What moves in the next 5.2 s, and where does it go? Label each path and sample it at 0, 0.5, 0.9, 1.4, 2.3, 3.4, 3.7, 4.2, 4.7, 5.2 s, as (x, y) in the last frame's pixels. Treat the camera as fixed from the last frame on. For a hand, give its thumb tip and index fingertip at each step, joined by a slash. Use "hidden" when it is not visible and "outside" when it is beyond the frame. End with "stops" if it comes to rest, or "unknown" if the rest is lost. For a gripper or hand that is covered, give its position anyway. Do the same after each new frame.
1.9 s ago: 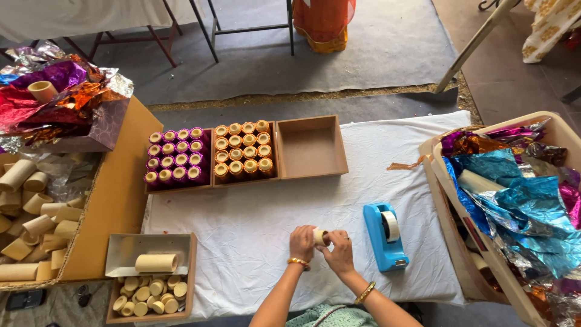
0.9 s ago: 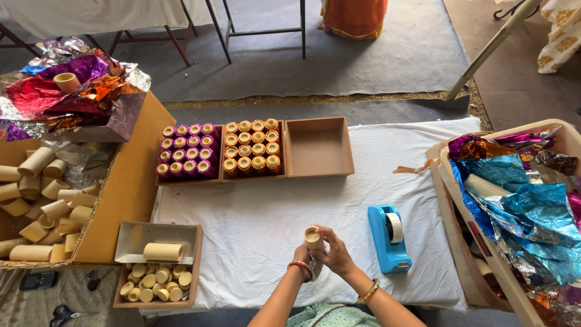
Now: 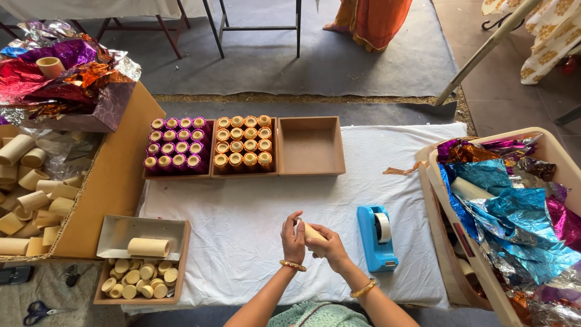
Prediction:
beige bamboo tube: (313, 235) (308, 236) (308, 236) (308, 235) (306, 240) (305, 246) (303, 250) (310, 251) (316, 243) (311, 236)
small white sandpaper piece: (297, 226) (290, 222) (288, 221) (288, 219) (289, 219) (286, 226) (285, 228) (292, 228) (296, 221) (293, 211)
left hand: (300, 222)/(298, 213) (295, 215)/(297, 212) (293, 213)/(295, 210) (293, 213)/(296, 209) (295, 213)/(298, 210) (292, 220)/(295, 217) (291, 222)/(294, 219) (298, 223)/(301, 220) (302, 216)/(304, 212) (300, 208)/(303, 206)
right hand: (308, 241)/(307, 225) (305, 242)/(302, 226) (303, 248)/(302, 225) (303, 243)/(298, 232) (303, 249)/(302, 230) (303, 258)/(300, 239) (300, 264)/(302, 234) (306, 264)/(308, 234) (309, 257)/(313, 229) (312, 240)/(305, 229)

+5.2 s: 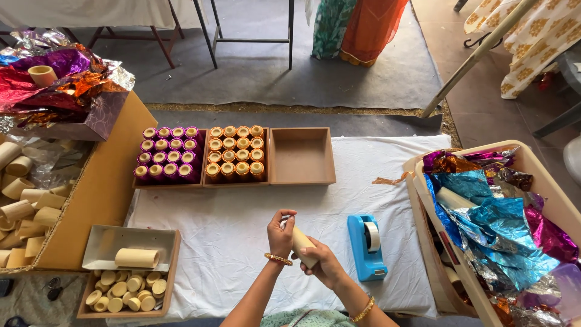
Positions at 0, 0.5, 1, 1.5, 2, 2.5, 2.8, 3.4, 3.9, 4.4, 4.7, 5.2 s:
beige bamboo tube: (302, 245) (293, 242) (295, 248) (299, 256) (302, 258) (300, 256) (298, 255) (300, 229) (296, 241) stops
small white sandpaper piece: (285, 221) (274, 220) (277, 225) (282, 230) (283, 234) (279, 233) (284, 231) (263, 226) (284, 231) (307, 236) (301, 240) (293, 247)
left hand: (291, 217)/(294, 215) (281, 215)/(283, 212) (284, 220)/(286, 216) (289, 226)/(291, 224) (289, 228)/(292, 225) (285, 228)/(288, 225) (290, 227)/(293, 224) (254, 221)/(254, 217) (288, 231)/(292, 234) (305, 230)/(310, 234) (294, 231)/(302, 235) (287, 232)/(296, 234)
right hand: (303, 250)/(296, 239) (294, 245)/(285, 238) (291, 257)/(292, 238) (293, 270)/(299, 240) (299, 274)/(301, 245) (295, 272)/(294, 248) (289, 267)/(297, 234) (301, 232)/(311, 236) (301, 252)/(305, 245) (303, 248)/(303, 244) (297, 249)/(302, 245) (296, 250)/(300, 244)

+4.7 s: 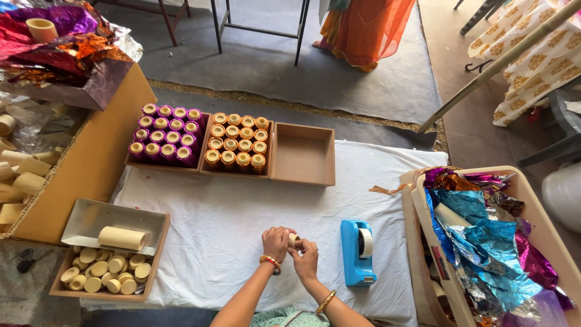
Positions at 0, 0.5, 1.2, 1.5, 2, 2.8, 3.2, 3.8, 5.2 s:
beige bamboo tube: (287, 238) (284, 239) (296, 238) (296, 241) (299, 244) (301, 241) (296, 242) (296, 242) (291, 242)
small white sandpaper piece: (293, 240) (283, 246) (270, 253) (271, 236) (274, 236) (280, 236) (286, 238) (296, 242) (305, 248)
left hand: (288, 230)/(295, 235) (279, 230)/(288, 233) (263, 240)/(268, 240) (263, 215)/(264, 215) (298, 238)/(298, 233) (304, 240)/(306, 236) (295, 237)/(296, 232) (291, 247)/(293, 233) (304, 240)/(301, 238)
right hand: (288, 249)/(293, 245) (287, 249)/(292, 244) (295, 248)/(296, 226) (299, 255)/(296, 232) (299, 254)/(305, 238) (300, 251)/(313, 241) (299, 253)/(312, 242) (301, 248)/(309, 239) (303, 249)/(302, 234)

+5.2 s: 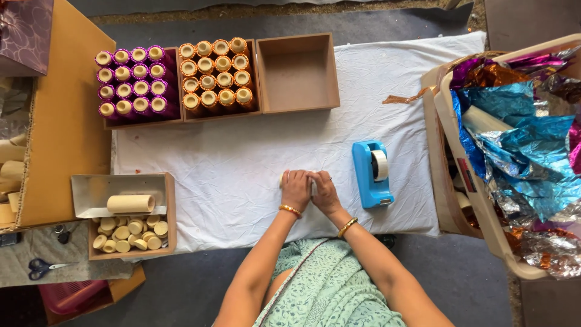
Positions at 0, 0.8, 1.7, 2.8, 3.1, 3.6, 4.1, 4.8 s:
small white sandpaper piece: (312, 186) (276, 172) (276, 164) (278, 176) (309, 183) (300, 181) (300, 184) (307, 184)
left hand: (310, 179)/(307, 176) (279, 172)/(275, 167) (275, 163)/(279, 160) (280, 178)/(282, 171) (310, 180)/(314, 176) (298, 181)/(302, 175) (298, 180)/(302, 177) (305, 179)/(311, 178)
right hand: (311, 186)/(306, 173) (302, 192)/(298, 175) (304, 174)/(292, 174) (296, 190)/(301, 187) (301, 192)/(302, 184) (297, 193)/(302, 190) (297, 195)/(303, 192) (305, 196)/(306, 192)

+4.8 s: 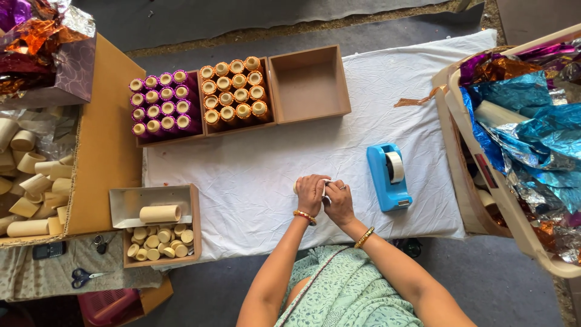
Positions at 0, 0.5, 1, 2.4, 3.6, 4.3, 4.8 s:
beige bamboo tube: (310, 188) (312, 190) (314, 191) (320, 194) (308, 190) (307, 187) (311, 184)
small white sandpaper piece: (325, 185) (324, 188) (318, 190) (328, 191) (310, 192) (324, 191) (315, 186)
left hand: (323, 181)/(329, 180) (320, 184)/(327, 182) (316, 185)/(321, 182) (327, 190)/(331, 185) (308, 188)/(313, 183) (321, 181)/(326, 183) (314, 179)/(318, 177)

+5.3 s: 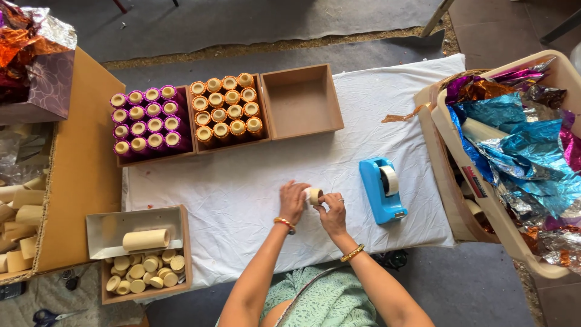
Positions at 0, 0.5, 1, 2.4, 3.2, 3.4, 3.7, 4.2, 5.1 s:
beige bamboo tube: (310, 195) (309, 199) (311, 199) (305, 203) (301, 205) (306, 209) (303, 205) (302, 209) (308, 204)
small white sandpaper piece: (305, 195) (302, 203) (310, 200) (303, 201) (316, 204) (307, 207) (306, 204) (309, 203) (316, 202)
left hand: (304, 192)/(308, 186) (300, 193)/(303, 192) (308, 191)/(312, 191) (299, 194)/(305, 198) (312, 195)/(318, 200) (305, 197)/(308, 203) (302, 195)/(306, 199) (296, 196)/(298, 201) (312, 194)/(315, 199)
right hand: (315, 206)/(320, 204) (314, 210)/(320, 206) (310, 210)/(319, 208) (309, 215)/(315, 212) (311, 215)/(312, 211) (308, 220)/(312, 216) (305, 214)/(313, 212) (304, 220)/(311, 217) (312, 214)/(312, 210)

